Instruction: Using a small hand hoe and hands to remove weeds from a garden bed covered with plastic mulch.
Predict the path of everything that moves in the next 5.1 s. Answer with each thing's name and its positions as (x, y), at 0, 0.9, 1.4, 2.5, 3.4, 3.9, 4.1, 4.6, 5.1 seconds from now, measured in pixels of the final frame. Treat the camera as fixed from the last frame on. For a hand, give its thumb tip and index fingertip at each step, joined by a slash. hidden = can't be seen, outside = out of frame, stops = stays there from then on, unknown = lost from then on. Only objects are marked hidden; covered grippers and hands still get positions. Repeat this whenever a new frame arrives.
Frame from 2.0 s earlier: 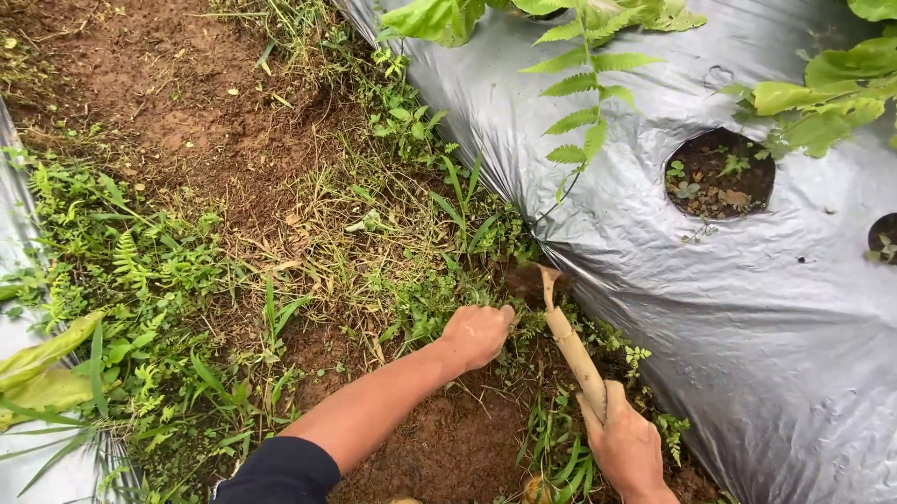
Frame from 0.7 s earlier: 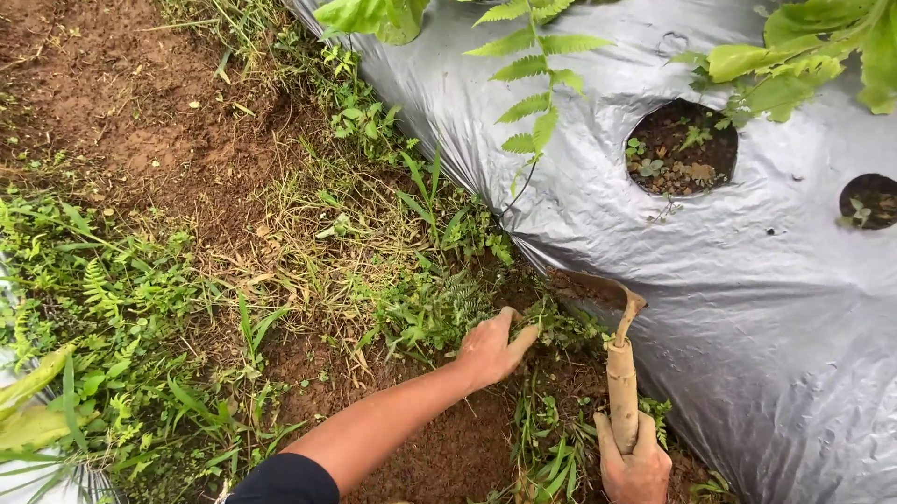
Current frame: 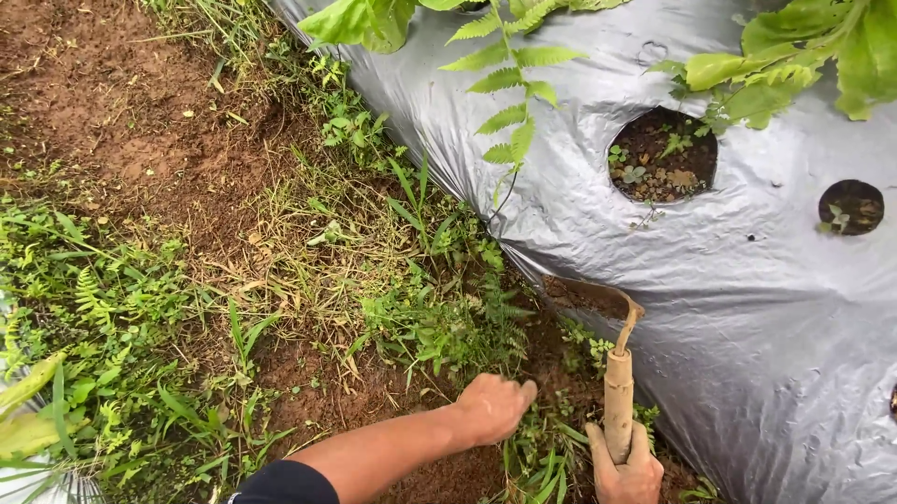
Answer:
small hand hoe with wooden handle: (618, 375) (620, 378) (615, 375) (524, 356) (523, 361) (531, 369) (509, 383) (523, 373) (518, 408)
clump of leafy green weeds: (455, 333) (442, 318) (413, 289) (405, 326) (406, 335) (416, 350) (403, 346) (402, 374) (411, 392)
left hand: (502, 393)/(511, 395) (457, 379)/(481, 356) (443, 334)/(462, 297) (424, 380)/(454, 344) (411, 396)/(447, 347) (439, 397)/(458, 384) (428, 400)/(449, 376) (420, 429)/(442, 407) (436, 450)/(450, 408)
right hand: (589, 430)/(611, 444) (590, 433)/(613, 450) (589, 432)/(612, 454) (528, 412)/(547, 414) (518, 412)/(529, 407) (528, 429)/(541, 423) (513, 437)/(524, 421) (522, 443)/(532, 430) (525, 475)/(537, 457)

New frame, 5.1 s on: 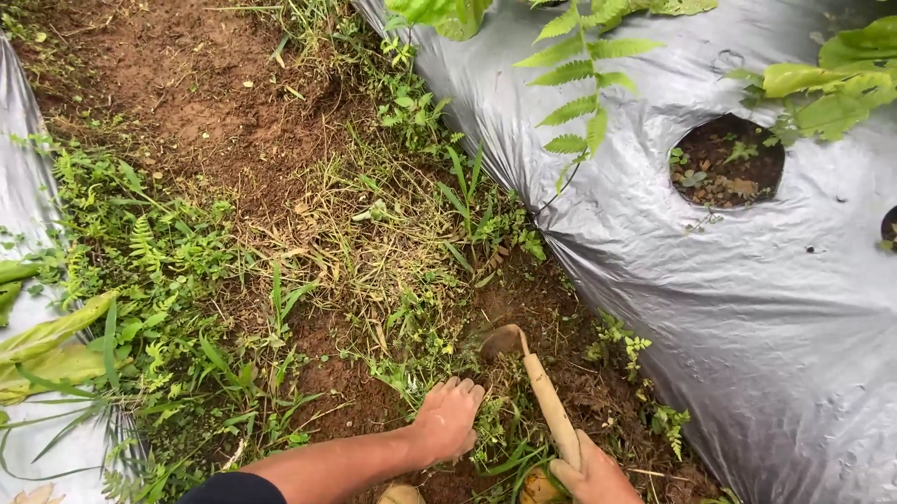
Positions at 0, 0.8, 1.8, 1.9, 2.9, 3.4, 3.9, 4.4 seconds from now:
small hand hoe with wooden handle: (547, 393) (580, 409) (598, 425) (615, 413) (578, 374) (593, 385) stops
clump of leafy green weeds: (437, 370) (523, 417) (547, 416) (560, 408) (539, 385) (521, 389) stops
left hand: (462, 425)/(477, 387) (511, 451)/(508, 406) (528, 446)/(535, 406) (537, 435)/(551, 394) (551, 415)/(532, 376) (616, 334)/(610, 312) (722, 291)/(730, 218) (703, 286)/(730, 223)
right hand: (548, 458)/(560, 444) (583, 481)/(603, 476) outside/(634, 470) outside/(658, 484) (586, 436)/(598, 429) (721, 379)/(729, 363) (874, 239)/outside (808, 198)/(814, 188)

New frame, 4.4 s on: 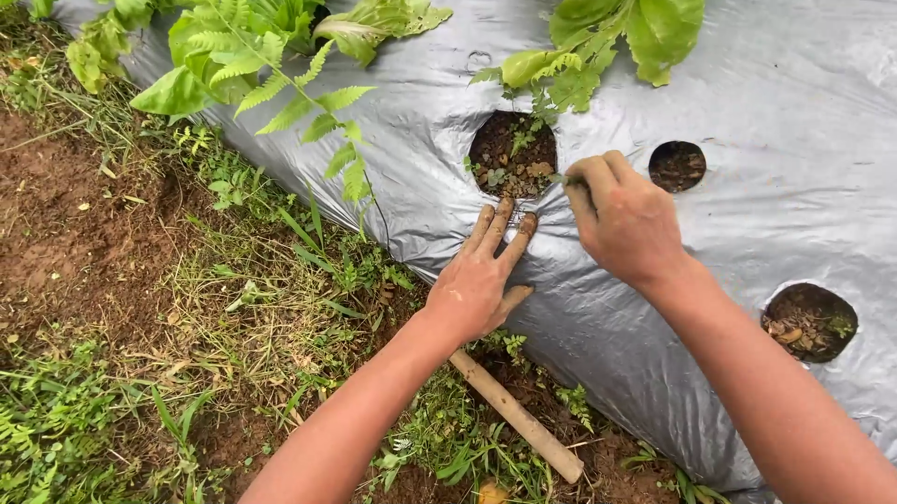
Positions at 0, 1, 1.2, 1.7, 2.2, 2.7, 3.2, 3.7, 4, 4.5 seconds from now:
long fern frond: (314, 106) (314, 106) (314, 106) (314, 106) (314, 106) (314, 106) (314, 106) (241, 159) (260, 379) (295, 342)
bunch of small weed seedlings: (523, 139) (514, 143) (525, 145) (512, 125) (505, 122) (476, 148) (468, 135) (451, 195) (396, 329) hidden
left hand: (527, 289)/(530, 221) (520, 292)/(530, 225) (516, 291)/(529, 224) (515, 291)/(532, 225) (514, 290)/(531, 225) (513, 291)/(529, 233) (511, 293)/(528, 234) (349, 298)/(367, 257) (362, 310)/(361, 289) (356, 321)/(362, 322)
right hand: (577, 182)/(578, 172) (498, 183)/(499, 166) (533, 150)/(532, 146) (530, 140)/(529, 128) (523, 151)/(522, 125) (498, 161)/(512, 168) (487, 149)/(498, 149) (469, 211)/(494, 217) (413, 284)/(419, 272) (384, 281)/(383, 276)

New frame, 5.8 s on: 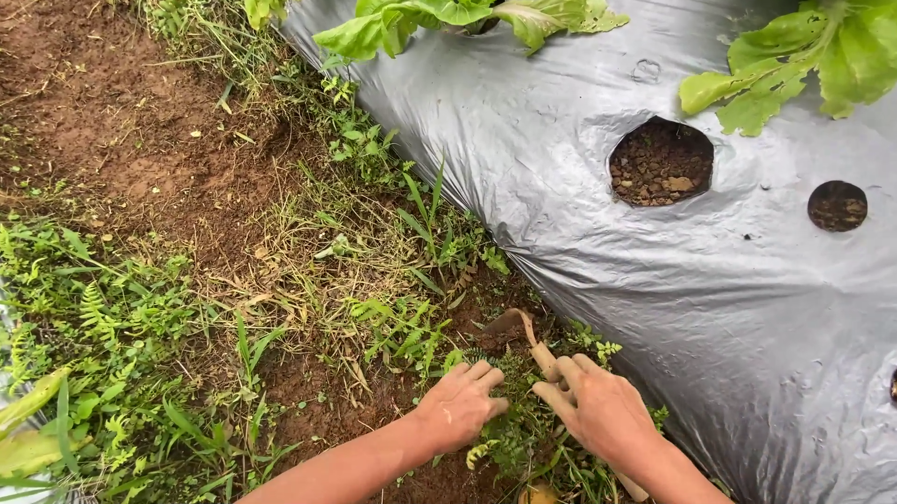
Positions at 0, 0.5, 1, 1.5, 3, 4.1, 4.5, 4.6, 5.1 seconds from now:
small hand hoe with wooden handle: (568, 392) (560, 378) (551, 385) (555, 381) (555, 390) (554, 391) (551, 407) (560, 399) (552, 387)
broad-bladed grass tuft: (423, 217) (423, 217) (424, 206) (438, 232) (437, 353) (437, 353) hidden hidden hidden
left hand: (475, 411)/(490, 414) (486, 277)/(479, 248) (464, 257)/(460, 238) (461, 259)/(460, 246) (472, 278)/(472, 271) (477, 281)/(463, 272) (446, 347)/(447, 337) (426, 349)/(437, 320) (436, 326)/(433, 257)
right hand: (538, 396)/(556, 391) (545, 381)/(563, 388) (542, 395)/(555, 401) (547, 387)/(569, 374) (543, 408)/(578, 393) (541, 416)/(567, 398) (536, 435)/(554, 443) (540, 424)/(561, 436) (534, 419)/(570, 399)

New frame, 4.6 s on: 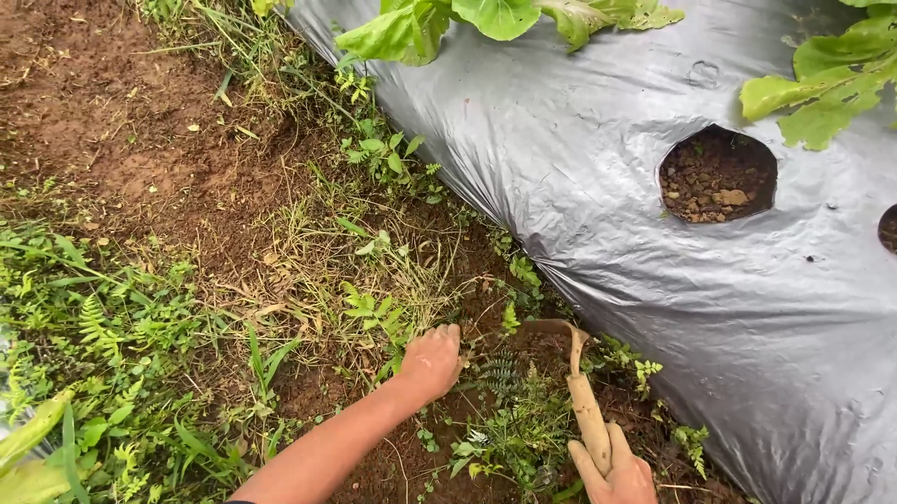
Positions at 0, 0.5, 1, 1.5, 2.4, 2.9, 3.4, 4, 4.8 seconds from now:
small hand hoe with wooden handle: (587, 410) (576, 396) (584, 393) (517, 337) (513, 343) (514, 338) (519, 325) (502, 336) (511, 431)
left hand: (448, 360)/(458, 329) (459, 337)/(455, 263) (459, 381)/(451, 355) (440, 397)/(453, 366) (411, 423)/(441, 393) (403, 430)/(438, 398) (407, 440)/(438, 407) (405, 450)/(441, 414) (413, 444)/(440, 414)
right hand: (571, 441)/(594, 453) (563, 433)/(596, 410) (577, 445)/(597, 447) (526, 385)/(539, 379) (513, 393)/(528, 391) (513, 392)/(524, 390) (504, 367)/(515, 363) (488, 379)/(496, 380) (510, 488)/(530, 469)

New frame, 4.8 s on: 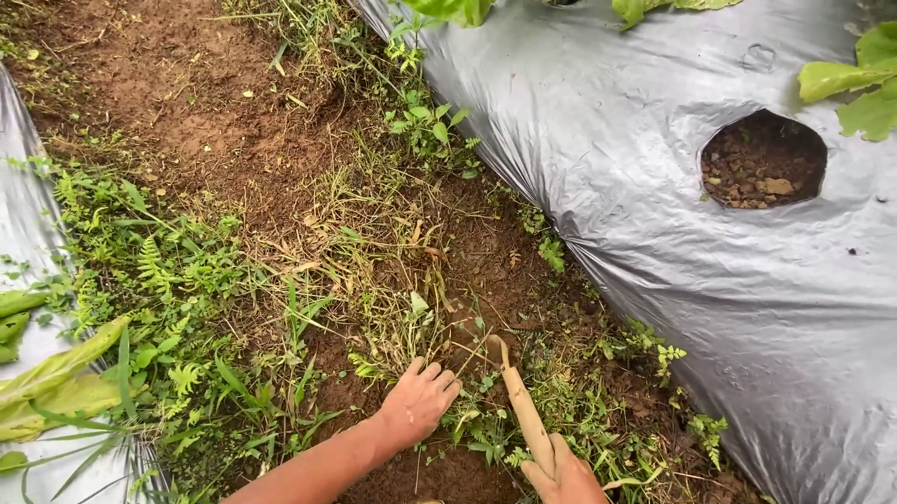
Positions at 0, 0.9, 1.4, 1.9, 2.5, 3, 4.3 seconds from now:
small hand hoe with wooden handle: (526, 407) (520, 266) (510, 267) (502, 269) (479, 272) (459, 274) (480, 307)
left hand: (430, 408)/(458, 384) (422, 409)/(412, 372) (425, 420)/(417, 375) (425, 420)/(416, 378) (422, 421)/(417, 374) (423, 421)/(417, 375) (431, 423)/(427, 366)
right hand: (520, 460)/(541, 447) (518, 319)/(535, 316) (499, 322)/(512, 320) (491, 333)/(503, 326) (479, 335)/(489, 313) (467, 337)/(471, 323) (487, 370)/(497, 347)

